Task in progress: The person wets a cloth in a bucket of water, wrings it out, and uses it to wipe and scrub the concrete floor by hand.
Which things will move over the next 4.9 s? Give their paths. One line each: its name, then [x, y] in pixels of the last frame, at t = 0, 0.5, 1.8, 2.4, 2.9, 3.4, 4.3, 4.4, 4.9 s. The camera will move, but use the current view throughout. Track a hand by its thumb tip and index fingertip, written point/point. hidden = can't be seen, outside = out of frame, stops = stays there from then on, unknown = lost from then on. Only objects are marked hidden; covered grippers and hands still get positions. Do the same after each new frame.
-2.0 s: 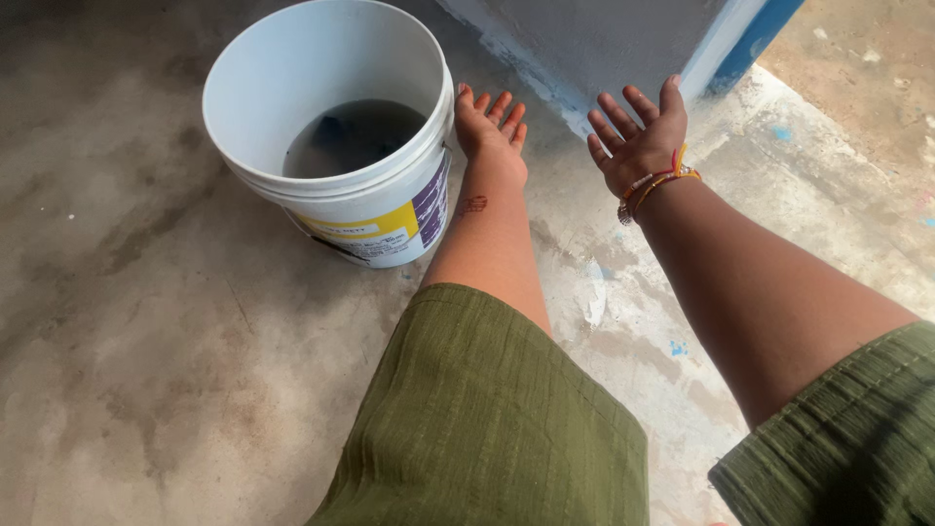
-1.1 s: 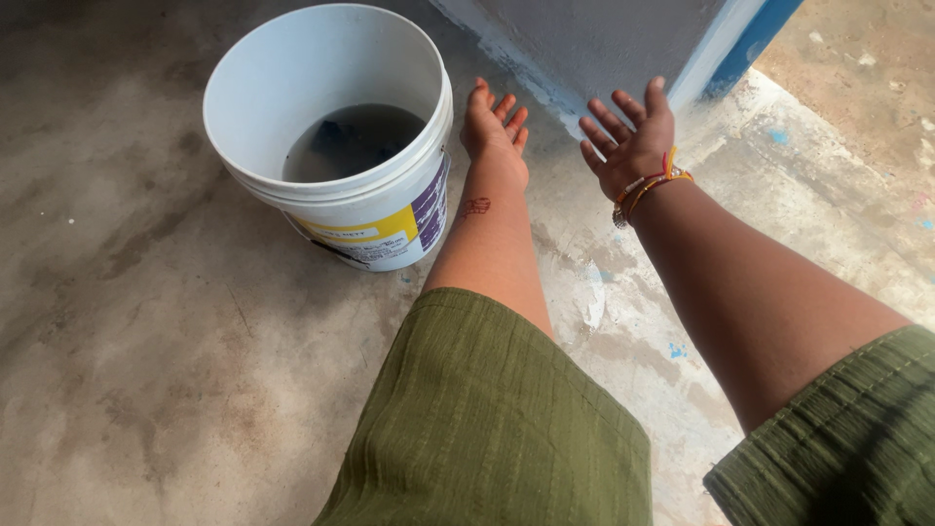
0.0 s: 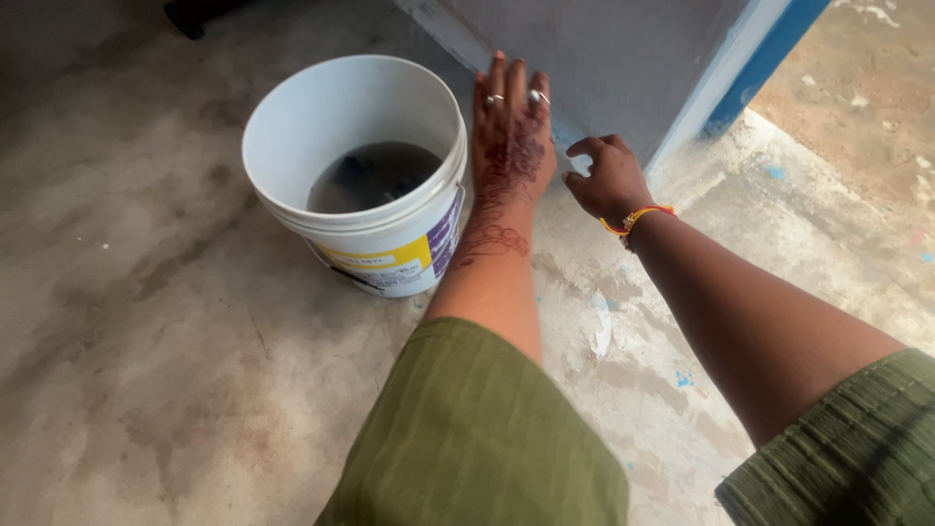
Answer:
dark star-patterned cloth: [373, 175] [373, 175] [358, 204] [362, 212] [352, 211] [338, 142] [300, 78] [302, 93] [312, 90]
left hand: [535, 117]/[533, 64] [361, 167]/[329, 141] [330, 150]/[320, 143] [319, 141]/[310, 143] [312, 144]/[313, 127] [350, 128]/[322, 114] [269, 109]/[273, 98] [250, 85]/[263, 71] [288, 86]/[290, 75]
right hand: [568, 177]/[572, 154] [488, 118]/[474, 97] [389, 223]/[396, 215] [398, 231]/[407, 227] [371, 234]/[395, 220] [345, 81]/[355, 80] outside [405, 25]/[393, 49] [383, 82]/[357, 99]

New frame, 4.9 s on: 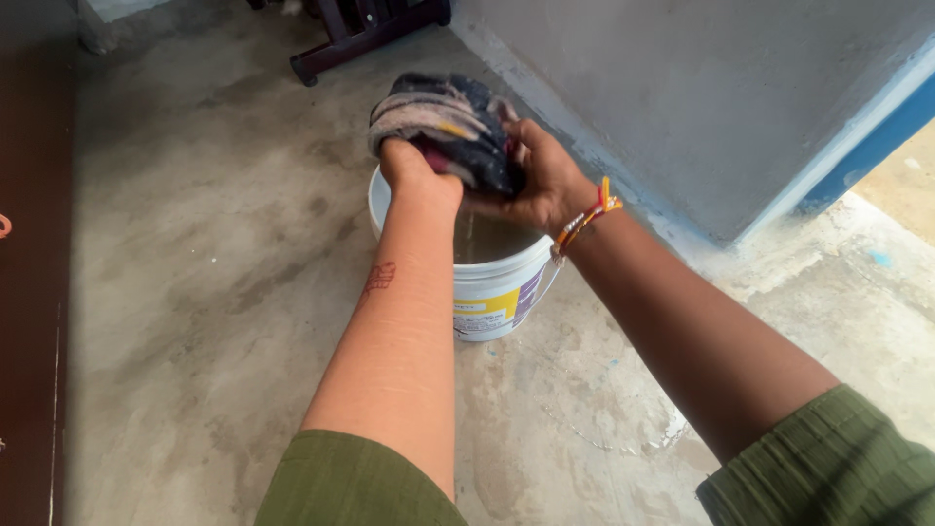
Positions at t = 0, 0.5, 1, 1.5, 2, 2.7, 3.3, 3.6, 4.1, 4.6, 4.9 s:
dark star-patterned cloth: [450, 131] [486, 157] [472, 192] [470, 201] [464, 175] [455, 180] [460, 184] [460, 169] [454, 157] [442, 158] [440, 161]
left hand: [411, 124]/[410, 113] [439, 142]/[422, 111] [447, 154]/[450, 175] [439, 171]/[447, 174] [431, 103]/[436, 128] [430, 126]/[423, 147] [430, 127]/[417, 142] [425, 113]/[403, 128] [421, 108]/[397, 124] [399, 127]/[406, 139] [392, 126]/[398, 140]
right hand: [508, 123]/[476, 138] [534, 89]/[503, 122] [467, 147]/[484, 143] [453, 153]/[471, 155] [453, 94]/[482, 88] [438, 108]/[455, 122] [455, 127]/[463, 146] [457, 106]/[470, 125] [444, 93]/[455, 122] [440, 96]/[463, 111] [440, 100]/[463, 112]

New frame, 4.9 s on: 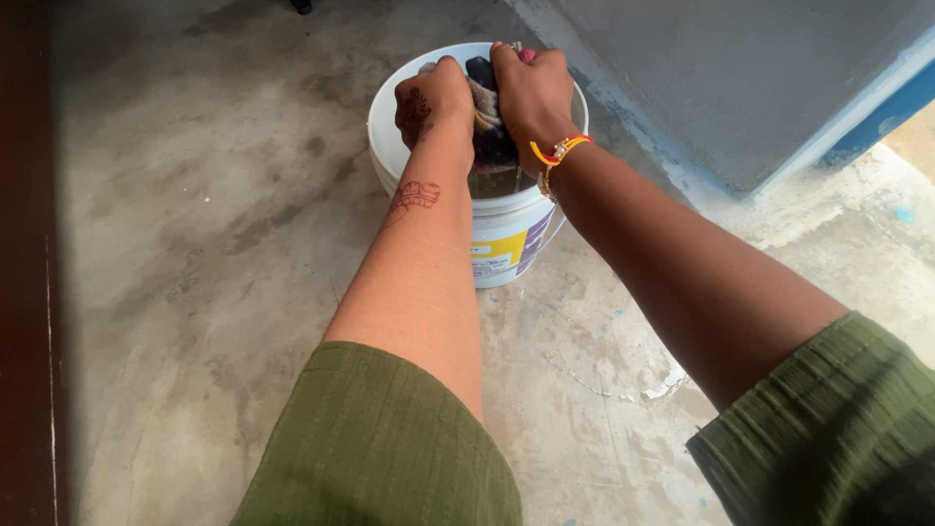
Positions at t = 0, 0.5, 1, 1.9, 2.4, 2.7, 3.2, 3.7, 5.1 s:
dark star-patterned cloth: [488, 114] [544, 114] [693, 142] [811, 238] [682, 313] [683, 290] [695, 266] [689, 236] [767, 215]
left hand: [444, 67]/[447, 86] [515, 37]/[460, 73] [631, 176]/[623, 97] [725, 236]/[697, 197] [657, 294]/[649, 257] [659, 298]/[645, 260] [683, 277]/[672, 240] [673, 241]/[668, 209] [761, 219]/[752, 192]
right hand: [500, 45]/[519, 64] [569, 81]/[561, 80] [784, 139]/[800, 119] outside [723, 264]/[718, 247] [695, 311]/[696, 264] [687, 293]/[706, 257] [683, 240]/[693, 214] [776, 202]/[782, 173]

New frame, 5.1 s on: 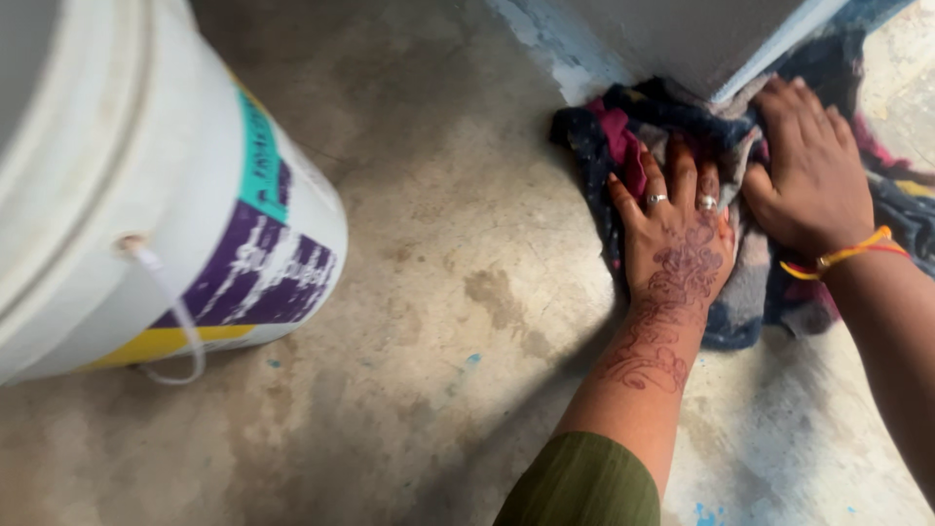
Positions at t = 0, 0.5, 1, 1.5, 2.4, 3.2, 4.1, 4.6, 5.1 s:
dark star-patterned cloth: [738, 197] [742, 193] [748, 171] [757, 187] [745, 171] [745, 170] [754, 231] [729, 219] [749, 243]
left hand: [727, 211]/[703, 152] [730, 228]/[701, 172] [741, 203]/[707, 145] [740, 209]/[711, 160] [739, 206]/[710, 151] [742, 203]/[713, 154] [709, 294]/[688, 236] [748, 314]/[700, 212] [745, 309]/[695, 221]
right hand: [755, 167]/[763, 95] [748, 182]/[771, 108] [768, 95]/[832, 40] [778, 177]/[777, 119] [779, 128]/[840, 54] [774, 122]/[825, 68] [799, 143]/[823, 96] [829, 123]/[859, 52] [821, 147]/[833, 86]

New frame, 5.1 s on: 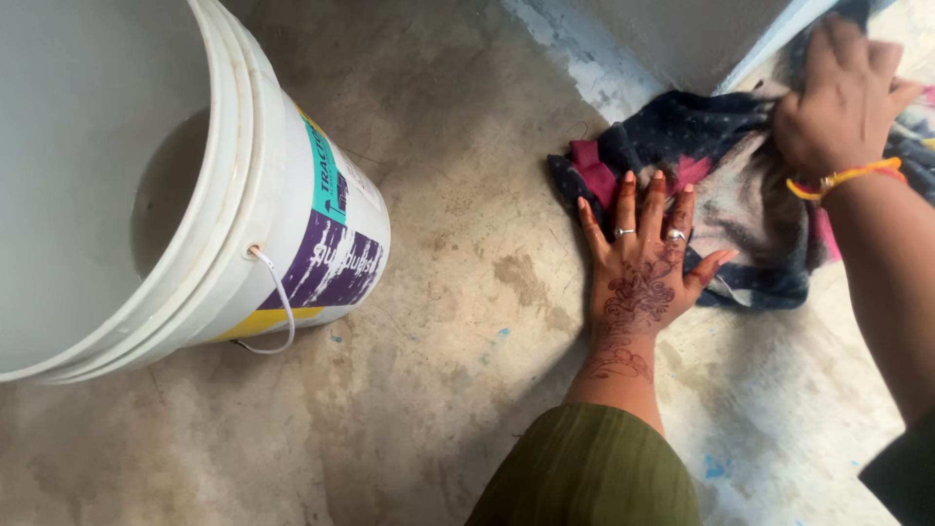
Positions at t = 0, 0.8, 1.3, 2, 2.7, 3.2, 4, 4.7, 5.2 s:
dark star-patterned cloth: [738, 197] [733, 197] [727, 185] [756, 178] [798, 142] [793, 136] [783, 138] [782, 148] [780, 141]
left hand: [729, 250]/[686, 178] [718, 252]/[682, 186] [712, 243]/[678, 183] [719, 243]/[684, 179] [726, 249]/[691, 168] [717, 239]/[683, 166] [713, 231]/[678, 163] stops
right hand: [804, 110]/[813, 54] [809, 106]/[809, 67] [808, 96]/[818, 47] [871, 95]/[865, 54] [903, 23]/outside [903, 23]/outside [883, 42]/outside [888, 31]/[882, 15] [872, 16]/outside

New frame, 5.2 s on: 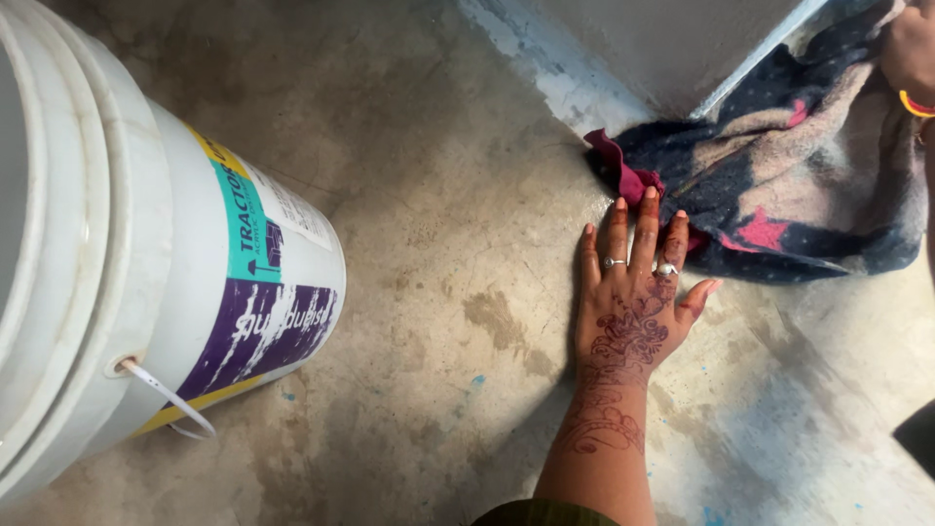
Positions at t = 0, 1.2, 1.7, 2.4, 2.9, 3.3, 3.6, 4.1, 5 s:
dark star-patterned cloth: [782, 172] [733, 212] [737, 183] [728, 190] [751, 202] [733, 197] [737, 198] [739, 188] [737, 224]
left hand: [713, 283]/[678, 205] [701, 295]/[668, 222] [704, 289]/[669, 217] [703, 291]/[668, 219] [700, 291]/[666, 219] [698, 288]/[663, 218] [696, 287]/[664, 216] [698, 286]/[665, 215] [686, 296]/[659, 225]
right hand: [886, 44]/[875, 14] [758, 162]/[765, 101] [809, 110]/[868, 38] [833, 114]/[848, 60] [845, 102]/[815, 66] [822, 116]/[801, 64] [830, 102]/[798, 63] [826, 78]/[818, 32] [769, 160]/[740, 130]

